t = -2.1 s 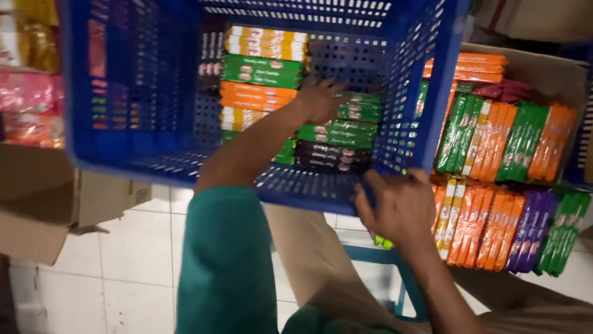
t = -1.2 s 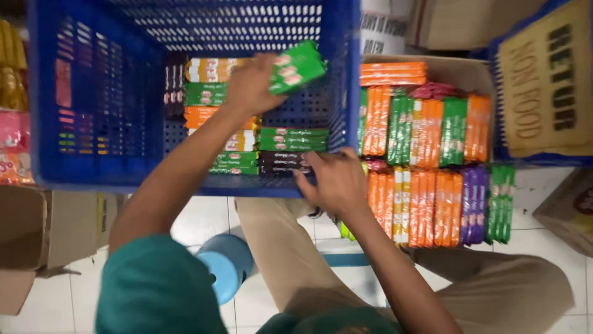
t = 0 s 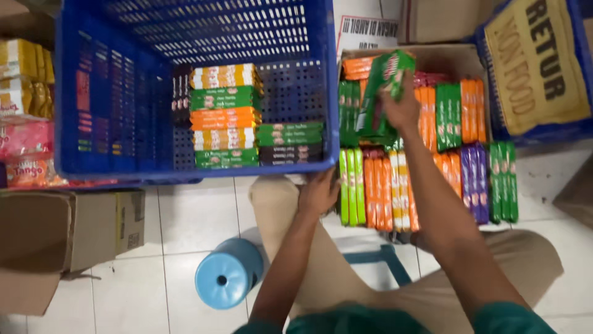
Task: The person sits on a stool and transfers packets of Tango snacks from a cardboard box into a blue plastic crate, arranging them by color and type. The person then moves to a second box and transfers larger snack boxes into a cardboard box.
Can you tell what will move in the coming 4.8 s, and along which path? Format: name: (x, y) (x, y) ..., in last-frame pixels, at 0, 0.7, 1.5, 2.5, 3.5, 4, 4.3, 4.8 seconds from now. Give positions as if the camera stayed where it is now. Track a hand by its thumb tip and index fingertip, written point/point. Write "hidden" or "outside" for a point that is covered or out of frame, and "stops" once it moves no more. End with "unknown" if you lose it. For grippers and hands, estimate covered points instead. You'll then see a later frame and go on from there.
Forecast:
blue plastic crate: (196, 79) (196, 79) (209, 92) (203, 86) (191, 84) stops
bunch of green Tango packets: (382, 97) (354, 99) stops
bunch of green Tango packets: (290, 135) (290, 135) (290, 135) (296, 128) (294, 74) (410, 136) (391, 94) (373, 104)
left hand: (340, 187)/(337, 170) (344, 177)/(339, 168) (268, 141)/(268, 135) (289, 142)/(305, 124) (282, 113)/(247, 45) (349, 194)/(348, 171) (342, 188)/(336, 175) (343, 187)/(336, 173)
right hand: (381, 86)/(408, 67) (343, 107)/(359, 87) (309, 128)/(312, 126) (297, 125)/(304, 125) (337, 118)/(344, 64) (412, 145)/(450, 119) (376, 105)/(406, 75) (344, 117)/(371, 97)

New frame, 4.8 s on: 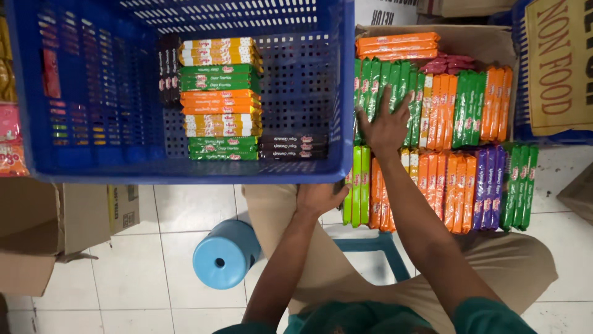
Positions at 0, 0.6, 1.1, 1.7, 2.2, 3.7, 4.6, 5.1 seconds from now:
blue plastic crate: (183, 79) (183, 79) (190, 98) (198, 78) (199, 87) (184, 68) stops
bunch of dark brown Tango packets: (293, 148) (293, 148) (293, 148) (306, 146) (299, 146) (271, 104) (434, 87) (421, 97)
left hand: (351, 189)/(344, 172) (354, 192)/(341, 194) (286, 122)/(284, 114) (316, 160)/(330, 136) (324, 154)/(333, 141) (279, 118)/(195, 35) (350, 157)/(345, 110) (356, 155)/(351, 108)
right hand: (357, 110)/(390, 88) (319, 110)/(324, 105) (329, 101)/(317, 97) (321, 109)/(316, 103) (309, 104)/(313, 101) (279, 168)/(343, 57) (415, 101)/(441, 78) (394, 108)/(417, 90)

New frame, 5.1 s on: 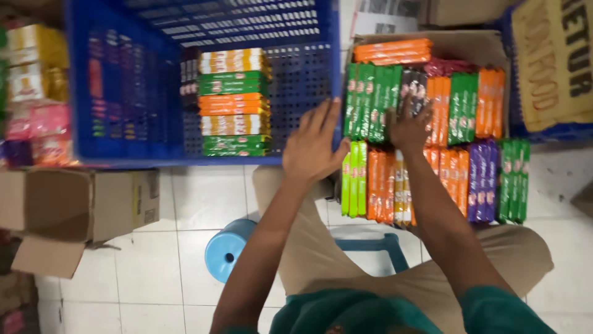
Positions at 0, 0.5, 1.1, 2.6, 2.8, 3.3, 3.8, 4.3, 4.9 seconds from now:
blue plastic crate: (204, 72) (217, 87) (233, 89) (207, 65) (199, 65) stops
bunch of green Tango packets: (235, 146) (235, 146) (235, 146) (217, 112) (255, 119) (415, 149) (455, 144) (448, 84) (437, 92)
left hand: (347, 145)/(340, 102) (332, 129)/(328, 111) (237, 119)/(250, 116) (187, 113)/(184, 114) (199, 107)/(203, 113) (381, 107)/(368, 72) (345, 148)/(342, 126) (345, 152)/(343, 130) (350, 154)/(346, 134)
right hand: (389, 108)/(411, 92) (304, 89)/(292, 87) (291, 123)/(309, 129) (276, 138)/(285, 109) (286, 155)/(297, 80) (446, 147)/(424, 136) (465, 142)/(496, 121) (432, 92)/(462, 62) (414, 103)/(438, 86)

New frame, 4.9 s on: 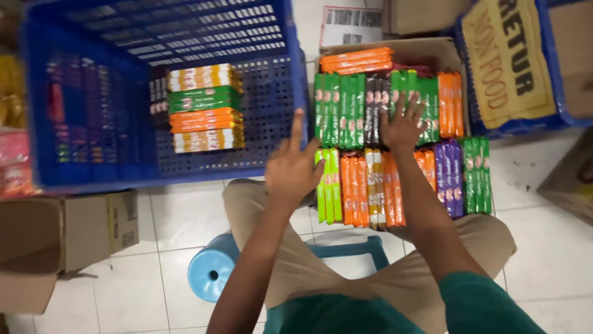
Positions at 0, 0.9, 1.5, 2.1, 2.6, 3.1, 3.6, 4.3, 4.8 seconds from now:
blue plastic crate: (162, 88) (193, 102) (185, 95) (183, 96) (169, 78) stops
bunch of yellow-white Tango packets: (208, 140) (195, 137) (209, 138) (201, 134) (193, 103) (407, 108) (475, 96) (440, 92) (446, 84)
left hand: (322, 166)/(317, 146) (217, 133)/(233, 127) (252, 145)/(253, 137) (221, 139)/(229, 122) (203, 136)/(184, 76) (385, 162)/(384, 88) (338, 157)/(331, 131) (344, 162)/(327, 132) (344, 160)/(328, 132)
right hand: (382, 111)/(404, 94) (263, 135)/(279, 126) (257, 131)/(272, 120) (264, 135)/(277, 124) (261, 137)/(272, 82) (416, 151)/(447, 97) (455, 104)/(509, 84) (426, 101)/(441, 86) (431, 93)/(446, 75)

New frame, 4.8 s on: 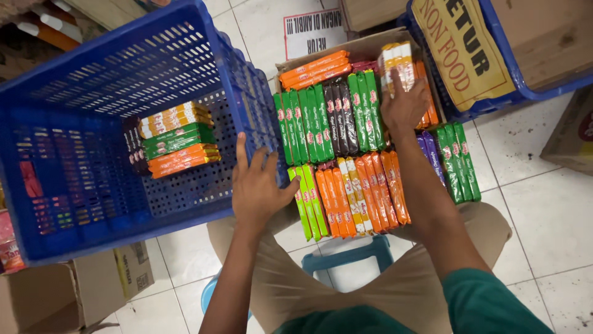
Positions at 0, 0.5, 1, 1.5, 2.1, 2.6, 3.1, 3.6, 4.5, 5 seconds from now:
blue plastic crate: (120, 135) (120, 135) (120, 135) (133, 143) (153, 131) (144, 134) (126, 131) stops
bunch of yellow-white Tango packets: (398, 76) (389, 95) stops
bunch of orange Tango packets: (183, 160) (183, 160) (183, 160) (183, 160) (186, 158) (176, 149) (171, 123) (408, 119) (416, 74) (416, 80)
left hand: (300, 182)/(278, 157) (301, 181)/(277, 158) (298, 169)/(276, 150) (153, 159)/(146, 153) (195, 163)/(198, 146) (190, 158)/(169, 137) (171, 162)/(111, 111) (293, 165)/(275, 135) (294, 170)/(279, 147) (298, 170)/(284, 148)
right hand: (385, 88)/(395, 68) (365, 112)/(385, 95) (329, 118)/(321, 103) (208, 188)/(232, 183) (223, 189)/(243, 183) (210, 187)/(229, 175) (206, 177)/(216, 85) (403, 136)/(432, 103) (402, 84)/(415, 63) (378, 113)/(403, 93)

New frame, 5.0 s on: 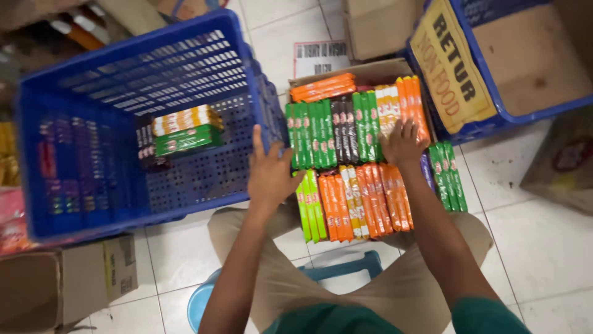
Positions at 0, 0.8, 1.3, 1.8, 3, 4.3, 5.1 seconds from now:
blue plastic crate: (139, 128) (174, 122) (179, 132) (164, 132) (153, 127) stops
bunch of green Tango packets: (187, 140) (183, 136) (198, 143) (194, 148) (335, 115) (365, 82) (370, 86)
left hand: (305, 177)/(294, 156) (203, 146)/(207, 129) (198, 134)/(197, 126) (201, 138)/(203, 124) (332, 158)/(316, 98) (307, 127)/(298, 103) (307, 129)/(298, 104)
right hand: (378, 135)/(400, 119) (240, 162)/(249, 150) (239, 169)/(248, 156) (228, 167)/(238, 154) (340, 149)/(349, 91) (366, 92)/(367, 67) (360, 79)/(367, 75)

